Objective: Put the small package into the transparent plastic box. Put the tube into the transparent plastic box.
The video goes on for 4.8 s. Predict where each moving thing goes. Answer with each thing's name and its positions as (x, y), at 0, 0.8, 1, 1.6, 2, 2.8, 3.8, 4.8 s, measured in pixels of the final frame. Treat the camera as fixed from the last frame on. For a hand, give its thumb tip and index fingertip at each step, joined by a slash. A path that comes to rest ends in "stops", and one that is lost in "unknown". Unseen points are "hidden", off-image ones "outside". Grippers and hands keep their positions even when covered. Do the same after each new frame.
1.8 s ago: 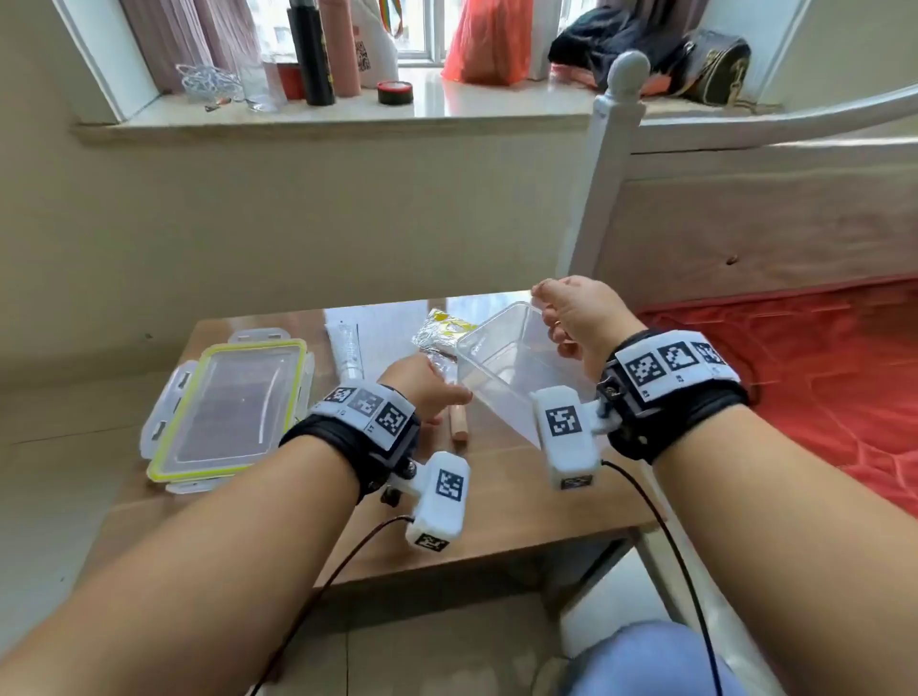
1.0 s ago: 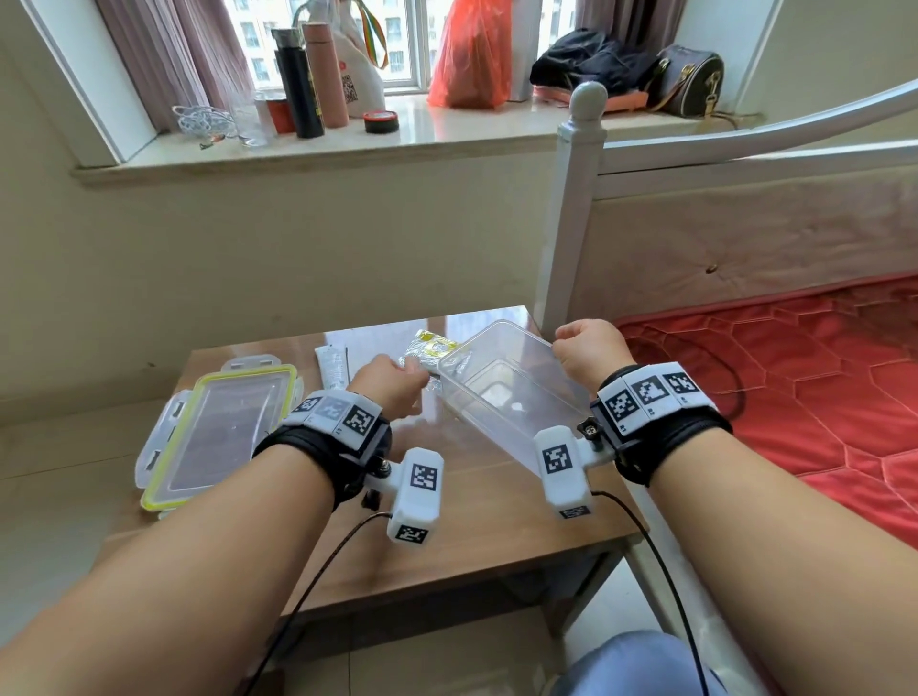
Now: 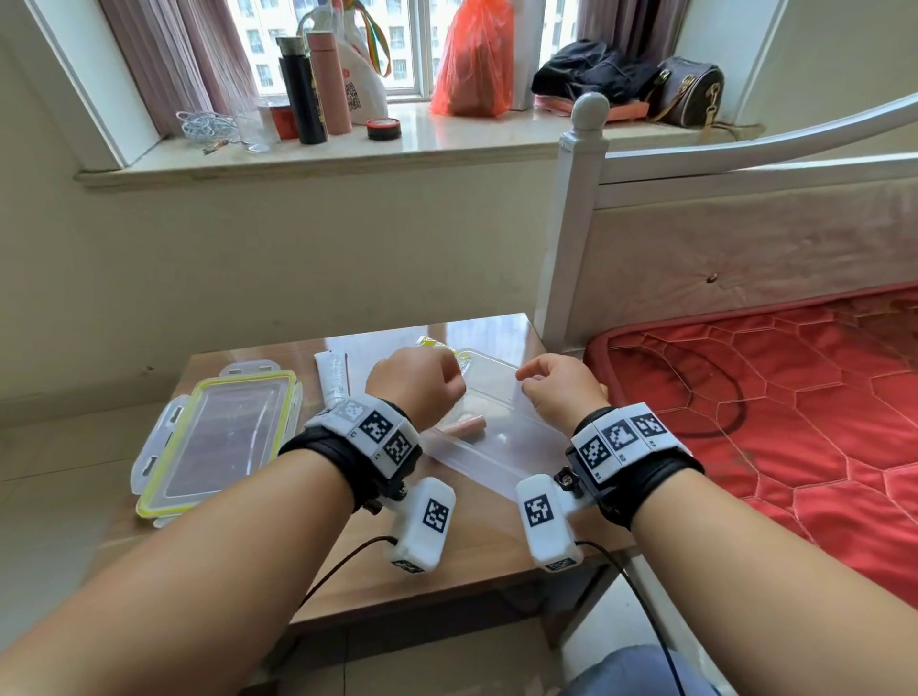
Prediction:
transparent plastic box: (495, 423) (491, 414) (494, 412) (492, 419) (464, 429) (464, 429) (417, 421) (374, 438)
small yellow and silver package: (436, 349) (436, 349) (433, 350) (441, 298) (483, 330) (480, 401) (377, 423) (377, 423)
white squeeze tube: (333, 376) (333, 376) (333, 376) (333, 376) (333, 376) (333, 376) (333, 376) (400, 323)
left hand: (455, 375)/(452, 386) (419, 362)/(428, 369) (420, 363)/(426, 372) (411, 311)/(402, 301) (449, 340)/(434, 317) (387, 402)/(383, 402) (347, 394)/(320, 423) (384, 374)/(388, 364)
right hand: (530, 381)/(513, 377) (528, 374)/(518, 374) (527, 373)/(517, 374) (517, 370)/(514, 367) (495, 323)/(511, 300) (507, 382)/(484, 377) (510, 394)/(500, 344) (409, 347)/(424, 327)

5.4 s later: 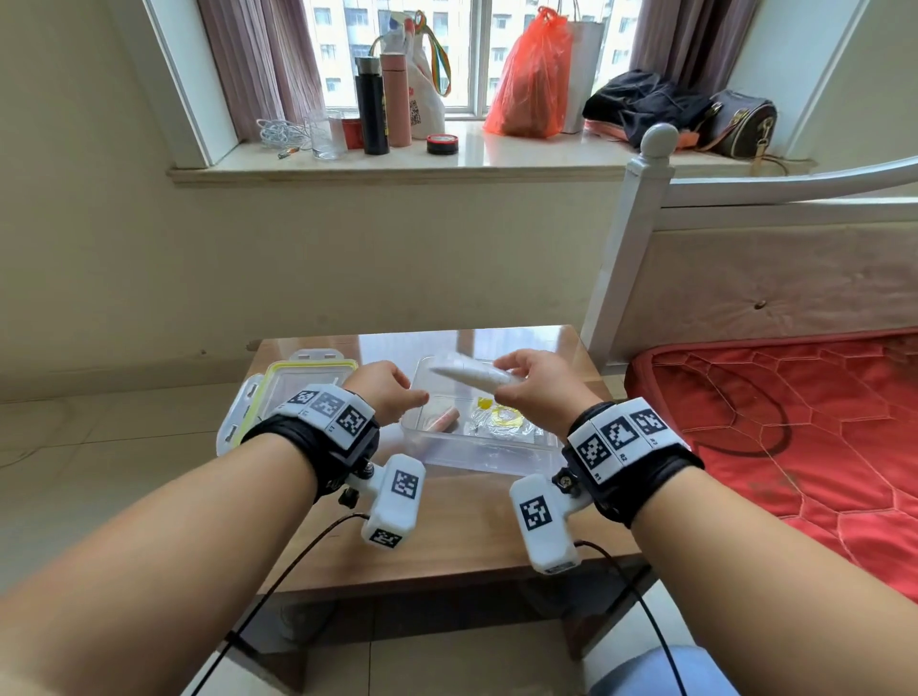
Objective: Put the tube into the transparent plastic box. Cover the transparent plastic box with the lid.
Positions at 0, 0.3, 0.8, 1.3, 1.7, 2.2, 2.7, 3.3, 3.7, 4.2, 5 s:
clear lid with yellow rim: (291, 390) (291, 390) (291, 390) (291, 390) (290, 416) (294, 350) (401, 327) (423, 303) (415, 324) (438, 359) (452, 402)
white squeeze tube: (473, 375) (490, 410) (438, 429) (435, 429) (435, 429) (435, 429) (435, 429) (435, 429) (435, 429) (435, 429) hidden
left hand: (425, 394)/(411, 398) (400, 406)/(401, 403) (381, 404)/(364, 416) (272, 425)/(231, 410) (235, 421)/(241, 428) (260, 322)/(265, 312) (390, 342)/(391, 323) (340, 306)/(333, 324) (348, 333)/(348, 334) (361, 359)/(360, 355) (379, 393)/(371, 410)
right hand: (495, 392)/(492, 365) (502, 401)/(496, 388) (484, 426)/(469, 414) (467, 399)/(454, 401) (448, 398)/(440, 401) (417, 389)/(417, 394) (431, 289)/(412, 320) (465, 316)/(461, 308) (506, 295)/(497, 309) (524, 329)/(530, 343) (525, 380)/(534, 379)

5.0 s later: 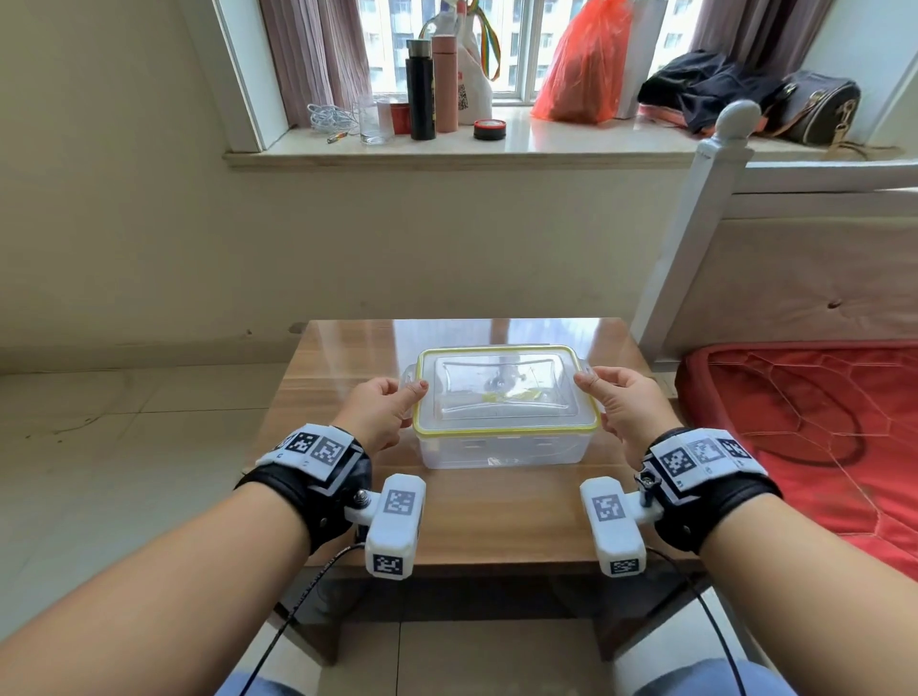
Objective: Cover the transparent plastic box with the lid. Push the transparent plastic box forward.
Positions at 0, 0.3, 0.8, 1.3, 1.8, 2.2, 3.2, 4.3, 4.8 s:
transparent plastic box: (505, 419) (505, 419) (505, 419) (505, 419) (505, 419) (505, 419) (505, 417) (463, 394) (383, 346)
clear lid with yellow rim: (503, 389) (504, 390) (504, 390) (503, 389) (503, 391) (505, 390) (506, 390) (461, 366) (377, 318)
left hand: (425, 377)/(416, 394) (426, 378)/(419, 393) (425, 378)/(406, 369) (425, 378)/(424, 376) (422, 381)/(432, 381) (421, 380)/(435, 382) (492, 449)/(443, 375) (393, 380)/(390, 368) (307, 325)/(305, 319)
right hand: (575, 371)/(583, 371) (578, 374)/(585, 371) (573, 371)/(589, 374) (572, 375)/(577, 387) (575, 376)/(575, 391) (580, 377)/(574, 389) (531, 446)/(564, 374) (530, 361)/(538, 350) (450, 319)/(439, 317)

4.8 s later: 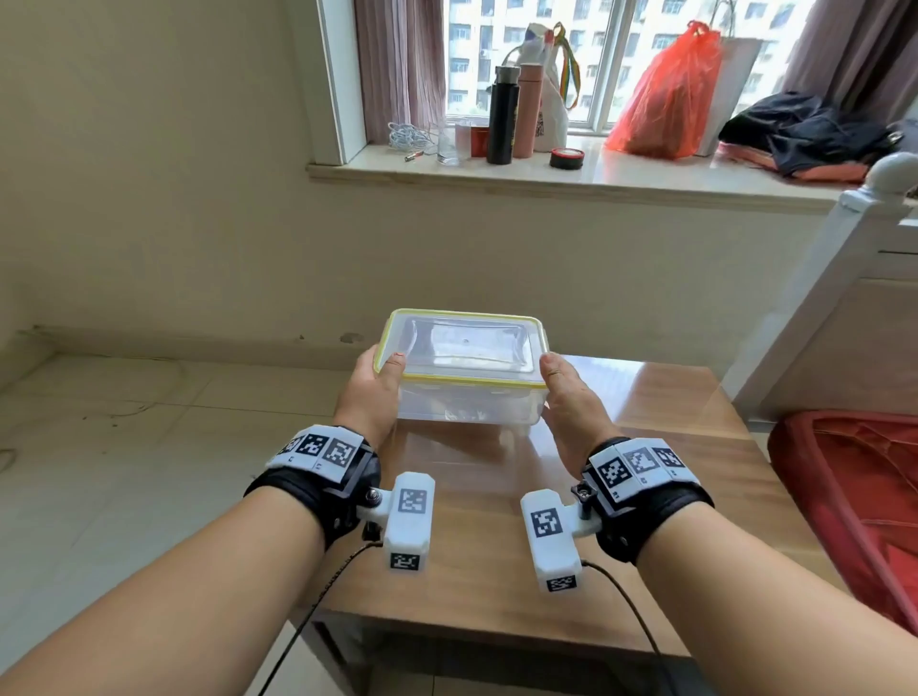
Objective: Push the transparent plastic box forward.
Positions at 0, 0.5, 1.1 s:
transparent plastic box: (466, 376) (443, 364) (439, 367)
clear lid with yellow rim: (463, 347) (440, 337) (438, 342)
left hand: (397, 349)/(390, 341) (376, 340)/(375, 336) (377, 343)/(366, 333)
right hand: (545, 357)/(529, 352) (516, 336)/(498, 338) (508, 339)/(493, 344)

